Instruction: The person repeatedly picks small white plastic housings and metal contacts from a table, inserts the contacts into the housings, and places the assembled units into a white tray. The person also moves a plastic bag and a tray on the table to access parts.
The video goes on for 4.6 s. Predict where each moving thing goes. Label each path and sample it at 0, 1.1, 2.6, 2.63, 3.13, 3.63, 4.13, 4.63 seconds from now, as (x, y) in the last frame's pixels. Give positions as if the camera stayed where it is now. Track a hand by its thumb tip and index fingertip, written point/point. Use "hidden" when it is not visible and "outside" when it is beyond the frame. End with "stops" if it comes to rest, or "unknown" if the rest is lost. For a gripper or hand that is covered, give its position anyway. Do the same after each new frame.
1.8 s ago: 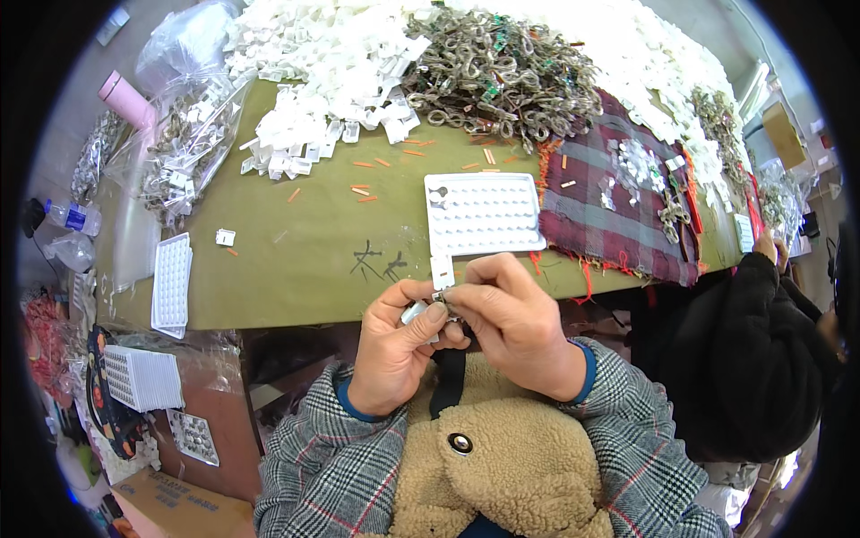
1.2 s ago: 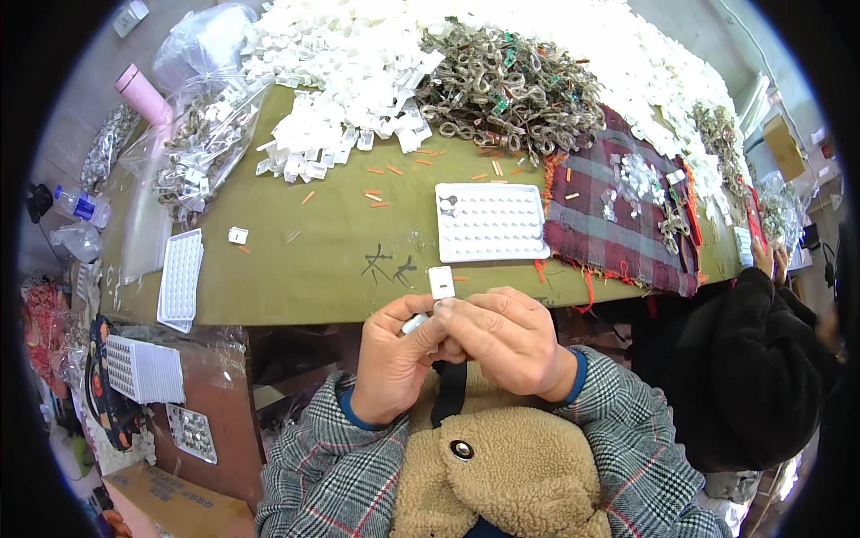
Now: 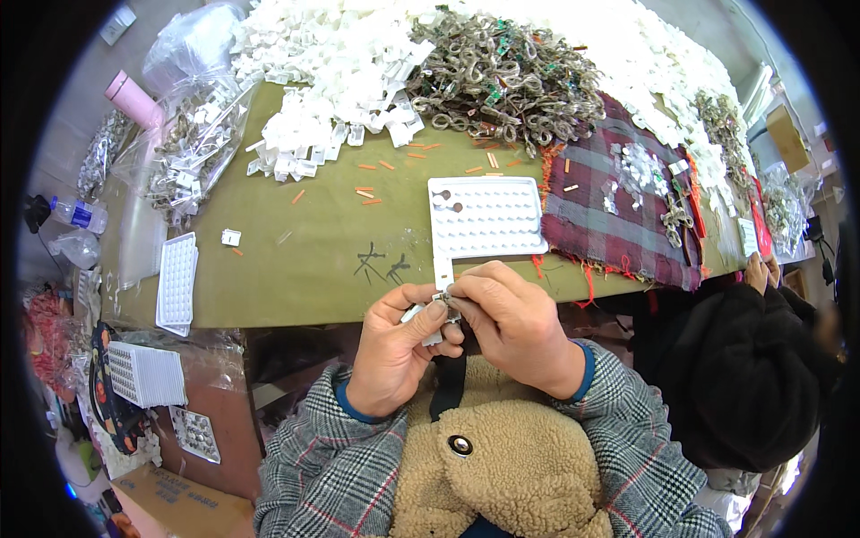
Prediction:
small white plastic housing: (443, 280) (496, 313) (496, 323) (496, 323) (501, 320) (490, 342) (476, 323) (402, 265)
small white plastic housing: (414, 315) (467, 340) hidden hidden (479, 348) (456, 375) (443, 359) (395, 303)
coiled wire with small circuit board: (453, 317) (501, 349) (520, 334) (519, 332) (519, 335) (501, 358) (465, 313) (426, 265)
left hand: (426, 302)/(444, 290) (494, 338)/(495, 337) (480, 314)/(497, 305) (482, 314)/(498, 306) (486, 310)/(505, 304) (461, 332)/(488, 314) (459, 315)/(476, 301) (381, 261)/(404, 240)
right hand: (459, 305)/(458, 291) (498, 313)/(500, 310) (603, 262)/(609, 250) (615, 247)/(621, 236) (627, 224)/(627, 223) (514, 339)/(518, 335) (497, 324)/(498, 315) (426, 174)/(439, 174)

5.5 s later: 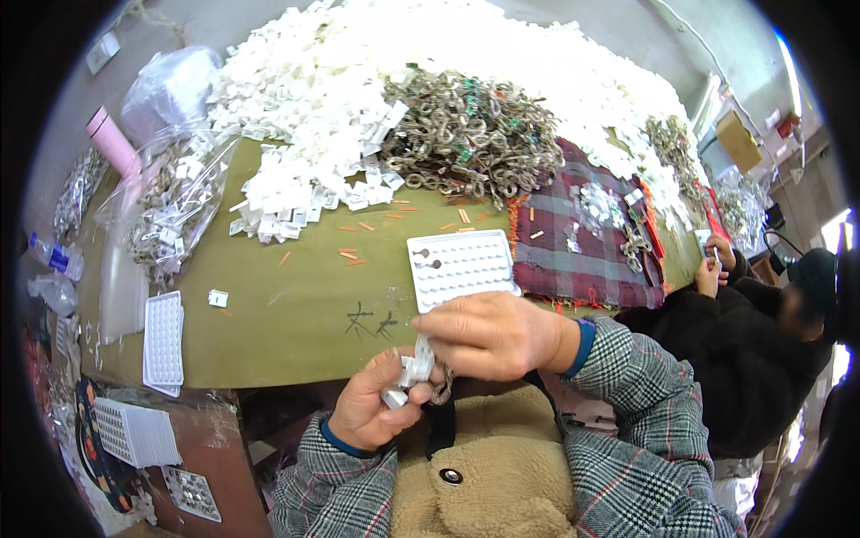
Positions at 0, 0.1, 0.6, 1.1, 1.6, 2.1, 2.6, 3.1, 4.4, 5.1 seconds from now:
small white plastic housing: (395, 398) (408, 408) (418, 377) (424, 388) (422, 410) (461, 417) (469, 430) (459, 414) hidden (470, 417)
small white plastic housing: (421, 360) (431, 381) (436, 370) (432, 342) (444, 405) (490, 409) (509, 421) (480, 412) (519, 423) (499, 414)
coiled wire with small circuit board: (441, 386) (453, 398) (464, 366) (464, 366) hidden hidden hidden hidden hidden hidden
coiled wire with green circuit board: hidden hidden (495, 194) (517, 264) (453, 367) (440, 369) (478, 375) (507, 371) (473, 377) (509, 368)
left hand: (387, 347)/(427, 350) (403, 367)/(441, 370) (429, 377)/(449, 373) (418, 349)/(441, 337) (442, 421)/(451, 392) (485, 416)/(481, 394) (504, 429)/(502, 412) (481, 422)/(483, 404) (505, 425)/(513, 409) (500, 427)/(500, 408)
right hand: (452, 363)/(456, 343) (460, 375)/(457, 357) (500, 210)/(512, 211) (535, 270)/(531, 276) (494, 365)/(488, 365) (493, 378)/(489, 366) (502, 360)/(500, 354) (526, 352)/(519, 345) (501, 362)/(495, 366) (537, 353)/(529, 345)

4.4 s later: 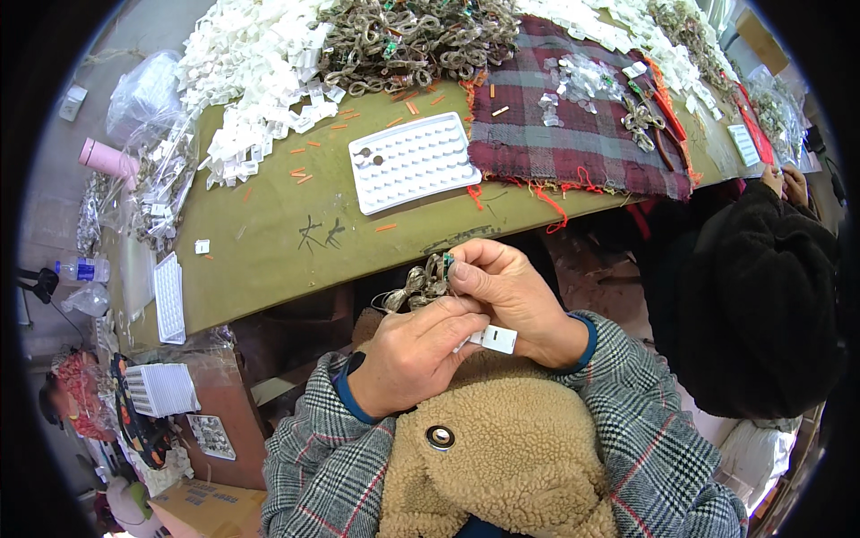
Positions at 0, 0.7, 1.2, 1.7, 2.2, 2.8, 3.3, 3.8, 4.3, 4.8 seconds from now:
small white plastic housing: hidden (422, 330) (383, 300) (379, 296) (364, 313) (370, 318) (376, 303) (314, 274) (321, 262) (314, 252)
small white plastic housing: (493, 339) (459, 326) (410, 285) (403, 275) (397, 298) (405, 304) (409, 286) (338, 251) (347, 241) (329, 225)
coiled wire with small circuit board: hidden hidden hidden hidden hidden hidden hidden (367, 282) (370, 263) (371, 249)
coiled wire with green circuit board: (425, 281) (461, 266) (423, 289) (411, 270) (384, 259) (401, 264) (378, 259) (358, 255) (363, 249) (359, 246)
left hand: (478, 341)/(481, 320) (461, 342)/(461, 318) (414, 306)/(407, 282) (400, 294)/(400, 275) (411, 314)/(387, 299) (414, 321)/(402, 299) (394, 293)/(405, 286) (320, 266)/(333, 253) (328, 255)/(343, 245) (319, 242)/(325, 230)
right hand: (454, 260)/(450, 267) (492, 245)/(483, 236) (441, 295)/(431, 290) (435, 308)/(418, 283) (451, 315)/(445, 300) (439, 309)/(445, 313) (434, 296)/(435, 284) (415, 177)/(419, 172) (392, 153)/(382, 139) (396, 151)/(389, 144)

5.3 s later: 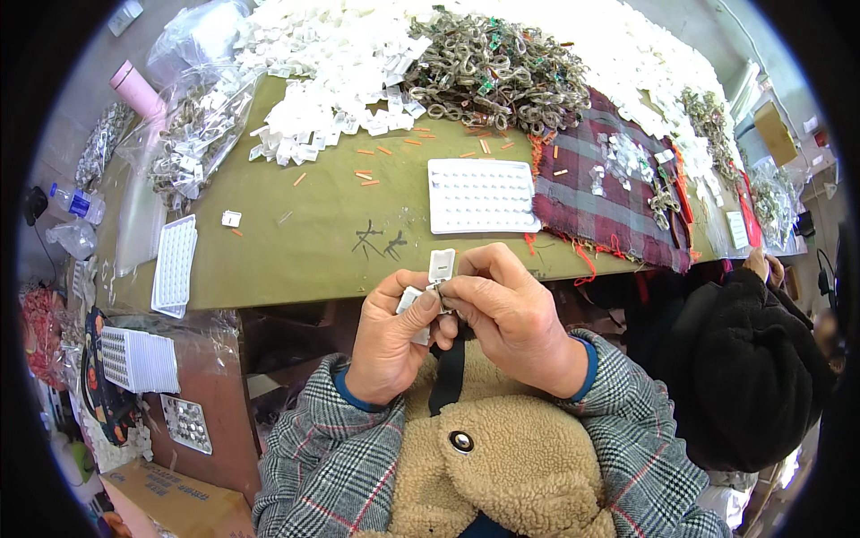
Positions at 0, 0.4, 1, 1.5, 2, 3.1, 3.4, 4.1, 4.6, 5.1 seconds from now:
small white plastic housing: (410, 301) (400, 295) (377, 274) (377, 264) (406, 303) (422, 300) (437, 300) (441, 287) (440, 290) (433, 326)
small white plastic housing: (441, 273) (431, 264) (409, 261) (406, 246) (430, 274) (449, 306) (459, 310) (462, 302) (467, 293) (470, 330)
coiled wire with small circuit board: (451, 292) (456, 310) (446, 280) (444, 273) hidden hidden hidden (488, 301) (483, 316) (480, 356)
left hand: (424, 289)/(433, 281) (418, 285)/(428, 277) (405, 271)/(409, 269) (398, 260)/(400, 251) (423, 290)/(424, 289) (428, 287)/(450, 290) (445, 293)/(460, 297) (454, 296)/(455, 283) (450, 289)/(463, 273) (448, 327)/(464, 308)
right hand: (459, 299)/(446, 283) (451, 294)/(429, 258) (458, 176)/(435, 150) (447, 235)/(440, 208) (447, 298)/(437, 280) (463, 327)/(463, 302) (495, 319)/(496, 295) (608, 216)/(607, 204) (599, 213)/(594, 201) (494, 336)/(480, 301)

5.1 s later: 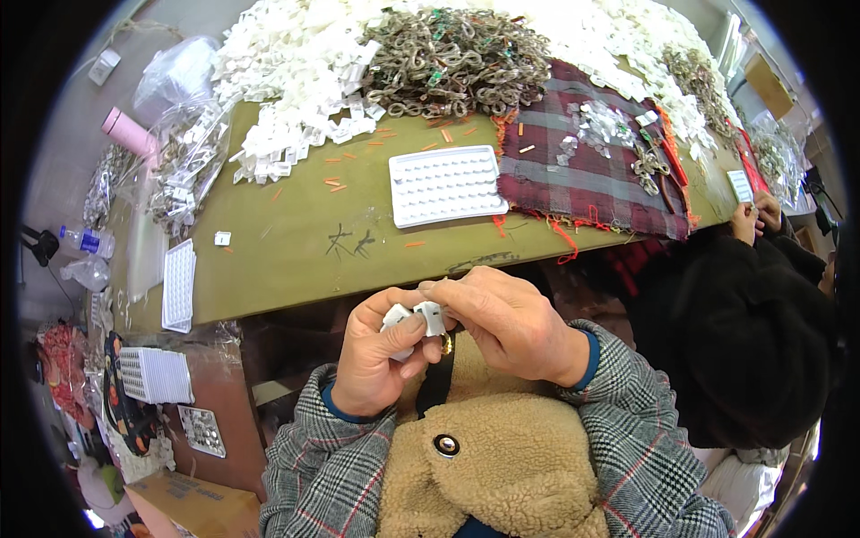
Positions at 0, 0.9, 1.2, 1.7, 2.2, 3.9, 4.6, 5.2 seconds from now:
small white plastic housing: (395, 317) (418, 307) (326, 243) hidden hidden hidden hidden hidden
small white plastic housing: (430, 319) (447, 306) (361, 238) hidden hidden hidden hidden hidden
white dimpled plastic tray: (447, 186) (447, 186) (447, 186) (447, 186) (447, 186) (445, 183) (492, 166) (488, 148)
small white plastic housing: hidden hidden hidden hidden hidden (397, 217) (372, 204) (373, 227)
left hand: (410, 317)/(426, 297) (438, 305)/(448, 293) (348, 244)/(350, 220) (211, 128)/(207, 126) (362, 145)/(354, 132) (410, 226)/(398, 198) (385, 216)/(382, 199) (380, 238)/(384, 217)
right hand: (457, 323)/(429, 288) (466, 303)/(464, 300) (475, 275)/(467, 265) (490, 271)/(485, 264) (486, 283)/(481, 272) (492, 179)/(504, 170) (534, 143)/(533, 128) (544, 153)/(553, 128)

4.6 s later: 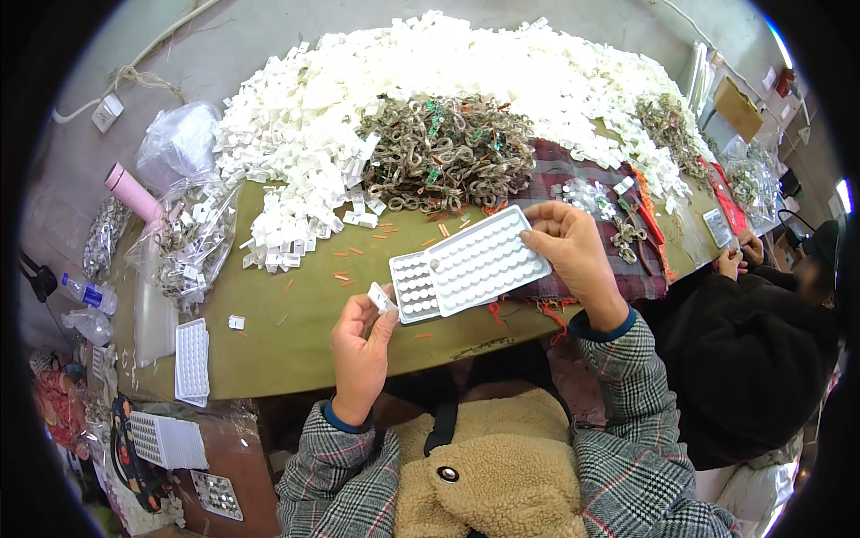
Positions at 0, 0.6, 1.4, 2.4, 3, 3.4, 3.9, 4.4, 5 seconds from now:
white dimpled plastic tray: (486, 260) (483, 243) (185, 358) stops
small white plastic housing: (380, 299) (383, 321) hidden (371, 334) (370, 327) (373, 327) (393, 325) (417, 363) (442, 372)
coiled wire with small circuit board: hidden hidden hidden (514, 198) (533, 103) (512, 97) (428, 277) (448, 379) (467, 378)
left hand: (393, 310)/(389, 293) (391, 332)/(392, 311) (173, 365)/(167, 365) (381, 342)/(374, 336) (379, 332)/(373, 331) (381, 335)/(375, 335) (405, 339)/(398, 306) (416, 371)/(426, 357) (434, 380)/(449, 366)
right hand: (522, 234)/(521, 219) (531, 245)/(539, 219) (484, 336)/(479, 325) (517, 205)/(519, 204) (557, 76)/(550, 73) (527, 79)/(516, 79) (453, 253)/(443, 255) (459, 379)/(445, 368) (476, 375)/(466, 369)

